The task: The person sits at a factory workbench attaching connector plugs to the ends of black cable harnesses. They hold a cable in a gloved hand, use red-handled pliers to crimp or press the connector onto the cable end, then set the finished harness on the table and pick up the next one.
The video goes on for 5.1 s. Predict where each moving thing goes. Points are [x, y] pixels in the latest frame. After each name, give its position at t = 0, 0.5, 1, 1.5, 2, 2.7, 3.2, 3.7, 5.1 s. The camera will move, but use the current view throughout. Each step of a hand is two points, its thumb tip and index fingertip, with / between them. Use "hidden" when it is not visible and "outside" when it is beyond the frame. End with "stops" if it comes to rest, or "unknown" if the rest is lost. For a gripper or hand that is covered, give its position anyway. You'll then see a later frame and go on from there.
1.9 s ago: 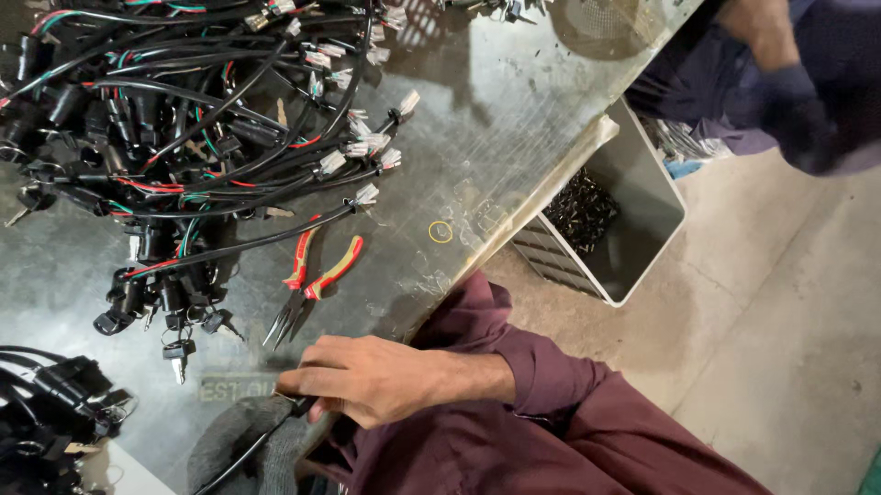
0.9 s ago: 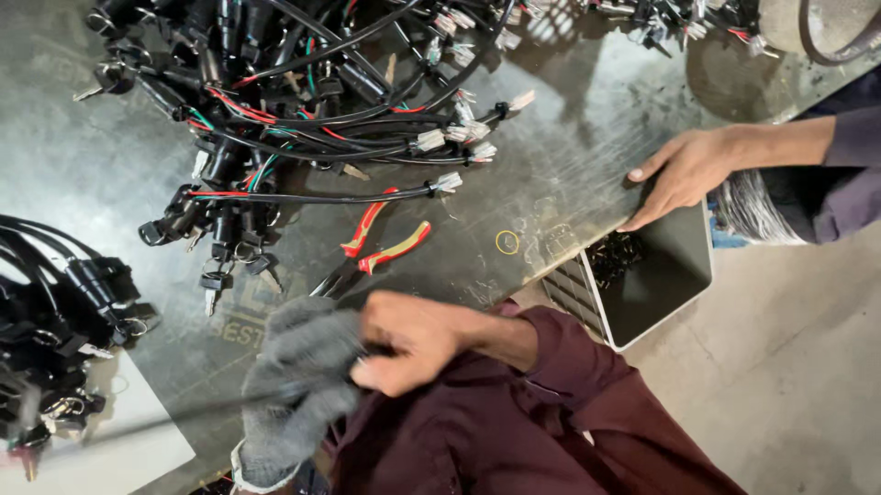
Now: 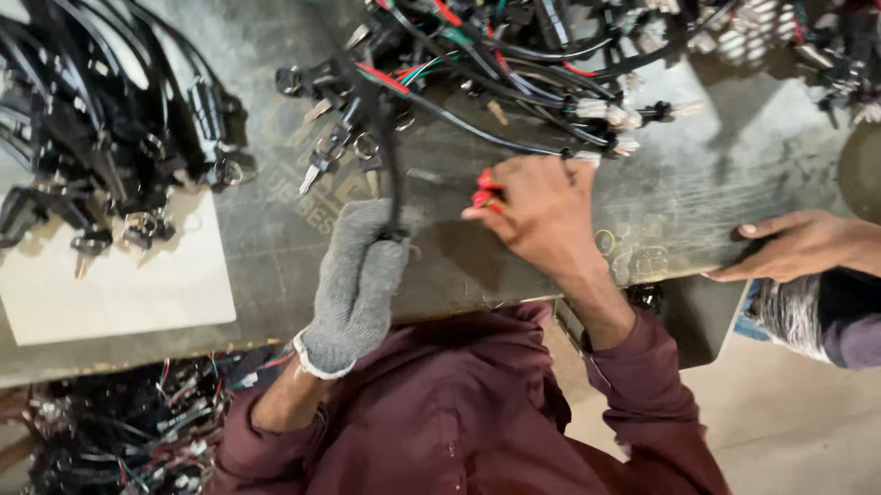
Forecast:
red and yellow pliers: [485, 194] [462, 254] [454, 256] [468, 277] [463, 270] [473, 203] [492, 197] stops
black ignition switch cable harness: [381, 138] [505, 183] [459, 175] [498, 187] [512, 204] [118, 177] hidden hidden hidden
black ignition switch cable harness: [440, 111] [440, 111] [440, 111] [440, 111] [440, 111] [440, 111] [467, 242] [396, 309] [417, 171]
left hand: [391, 244]/[403, 216] [393, 307]/[391, 278] [439, 301]/[404, 223] [409, 293]/[405, 246] [442, 334]/[432, 246] [211, 196]/[92, 137] [444, 328]/[439, 261] [432, 277]/[441, 245] [410, 257]/[423, 222]
right hand: [473, 219]/[492, 174] [437, 250]/[454, 226] [438, 269]/[437, 231] [462, 283]/[473, 260] [420, 271]/[453, 255] [428, 217]/[469, 154] [496, 246]/[494, 210] [435, 364]/[423, 360] [461, 252]/[443, 209]

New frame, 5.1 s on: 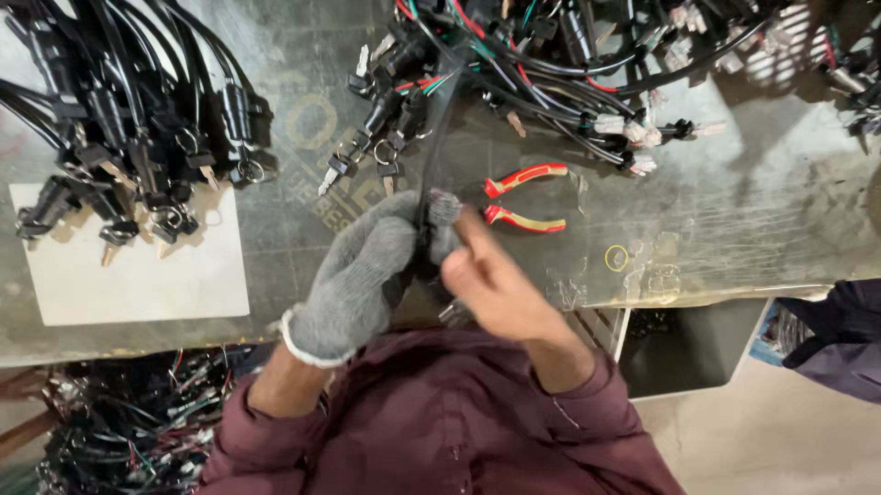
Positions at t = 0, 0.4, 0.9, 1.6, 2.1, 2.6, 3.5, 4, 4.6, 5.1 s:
red and yellow pliers: [504, 202] [504, 202] [504, 202] [504, 202] [504, 202] [504, 202] [469, 264] [467, 263] [472, 279] [481, 246]
black ignition switch cable harness: [429, 172] [370, 263] [332, 245] [335, 199] [334, 220] [417, 155] [526, 217] [478, 186] [506, 194] [540, 249]
left hand: [421, 256]/[435, 222] [437, 275]/[419, 252] [449, 272]/[435, 208] [440, 276]/[429, 237] [445, 314]/[460, 281] [440, 260]/[443, 220] [420, 304]/[424, 270] [447, 304]/[420, 227] [429, 295]/[417, 236] [448, 348]/[460, 263]
right hand: [471, 254]/[454, 211] [459, 274]/[456, 234] [464, 278]/[453, 243] [451, 274]/[441, 258] [448, 296]/[411, 270] [452, 261]/[461, 222] [436, 257]/[463, 239] [448, 272]/[464, 241] [458, 286]/[475, 261] [436, 286]/[462, 262]

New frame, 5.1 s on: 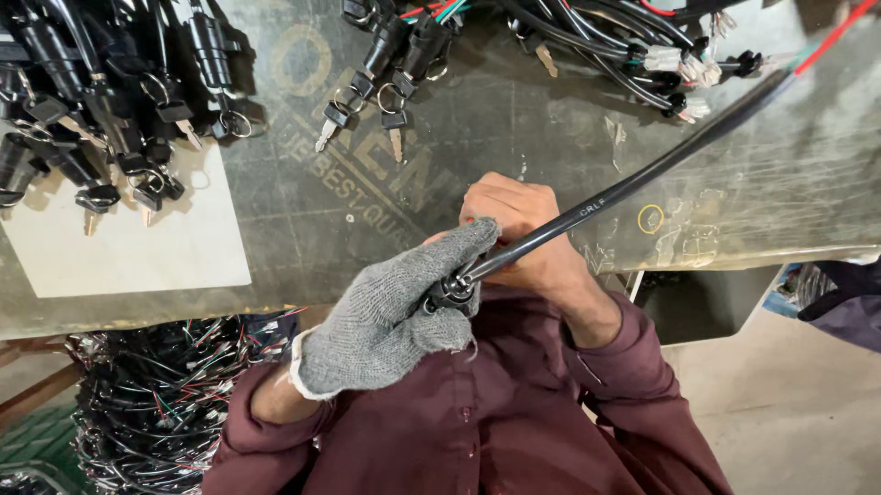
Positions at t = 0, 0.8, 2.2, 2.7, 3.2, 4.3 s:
red and yellow pliers: [501, 206] [521, 143] stops
black ignition switch cable harness: [571, 217] [168, 34] stops
black ignition switch cable harness: hidden hidden [350, 247] [638, 357] [638, 214] [389, 144]
left hand: [463, 324]/[476, 231] [364, 158]/[311, 81] [351, 290]/[400, 256] [564, 383]/[570, 366] [522, 289]/[526, 269] [451, 234]/[445, 199]
right hand: [449, 250]/[477, 225] outside [456, 281]/[459, 248] outside/[747, 398] outside/[827, 74] [475, 228]/[464, 186]

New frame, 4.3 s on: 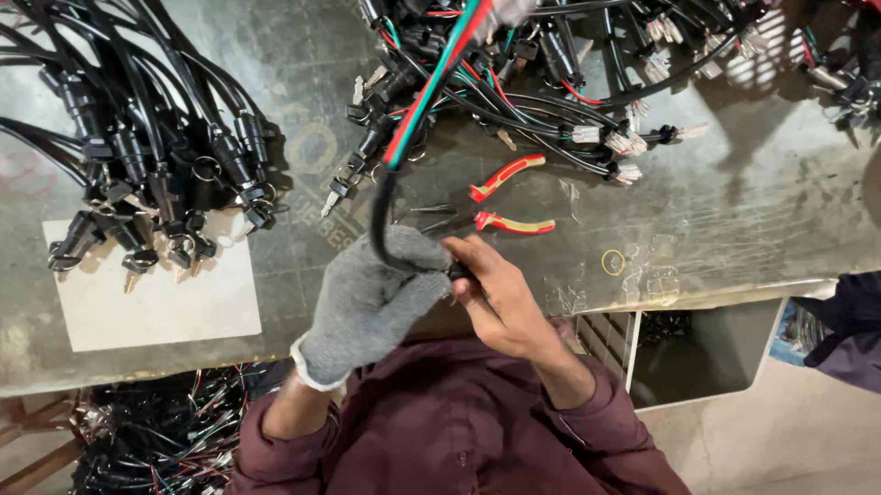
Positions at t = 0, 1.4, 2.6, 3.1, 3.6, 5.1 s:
red and yellow pliers: [490, 206] [490, 206] [468, 262] [464, 266] [475, 281] [472, 210]
black ignition switch cable harness: [381, 213] [369, 253] [521, 229] [491, 199] [493, 197] [131, 201]
left hand: [434, 285]/[428, 255] [444, 340]/[447, 321] [421, 326]/[419, 290] [445, 316]/[416, 242] [426, 303]/[411, 250] [214, 231]/[69, 175]
right hand: [458, 281]/[446, 245] [459, 335]/[424, 313] [449, 272]/[469, 250] [454, 276]/[454, 244] [461, 283]/[478, 262] [470, 167]/[480, 127]

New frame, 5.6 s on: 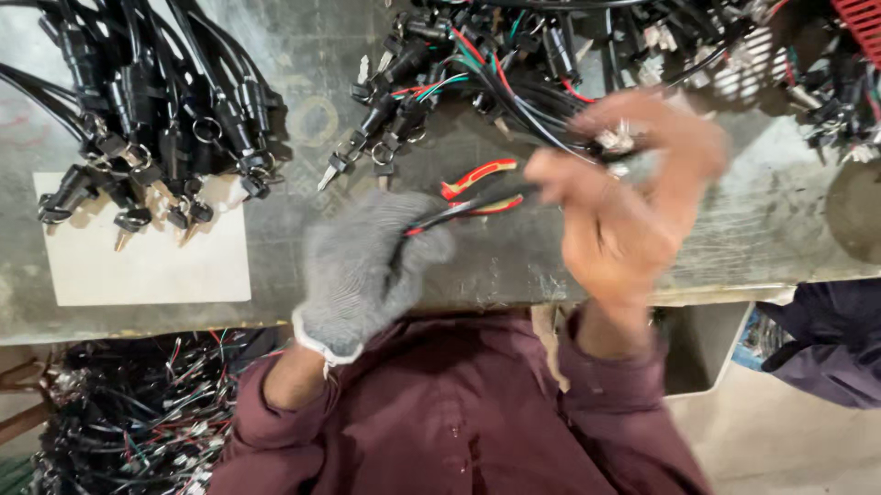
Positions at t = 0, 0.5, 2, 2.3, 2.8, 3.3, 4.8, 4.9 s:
black ignition switch cable harness: [475, 205] [444, 260] [398, 174] [329, 212] [323, 243] [306, 246] [288, 215] [318, 164]
left hand: [431, 236]/[416, 200] [429, 265]/[443, 242] [403, 226]/[427, 212] [411, 219]/[401, 197] [422, 239]/[392, 186] [417, 243]/[393, 192] [387, 265]/[394, 247] [385, 255]/[396, 209]
right hand: [562, 178]/[566, 168] [472, 345]/[436, 337] [451, 244]/[439, 217] [454, 231]/[466, 199] [459, 248]/[442, 206] [450, 257]/[430, 213] [395, 266]/[405, 243] [401, 261]/[415, 245]

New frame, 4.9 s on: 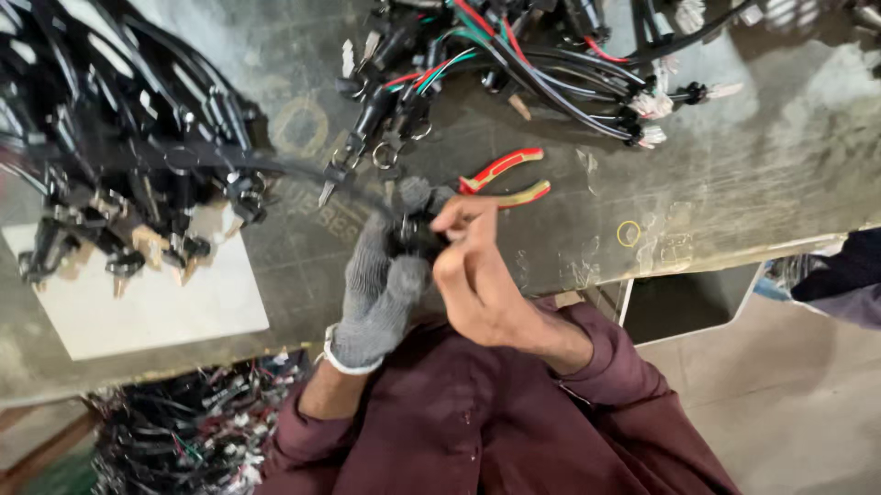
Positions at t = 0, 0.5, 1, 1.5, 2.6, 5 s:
red and yellow pliers: [486, 186] [502, 192] [475, 244] [454, 242] [490, 255] [465, 178]
black ignition switch cable harness: [310, 175] [429, 158] [476, 162] [452, 152] [525, 198] hidden
left hand: [404, 271]/[405, 212] [410, 268]/[424, 228] [457, 303]/[419, 210] [438, 282]/[387, 214] [447, 317]/[435, 236] [403, 228]/[382, 181]
right hand: [420, 270]/[432, 246] [478, 231]/[493, 187] [454, 245]/[465, 222] [451, 253]/[442, 217] [440, 251]/[460, 232] unknown

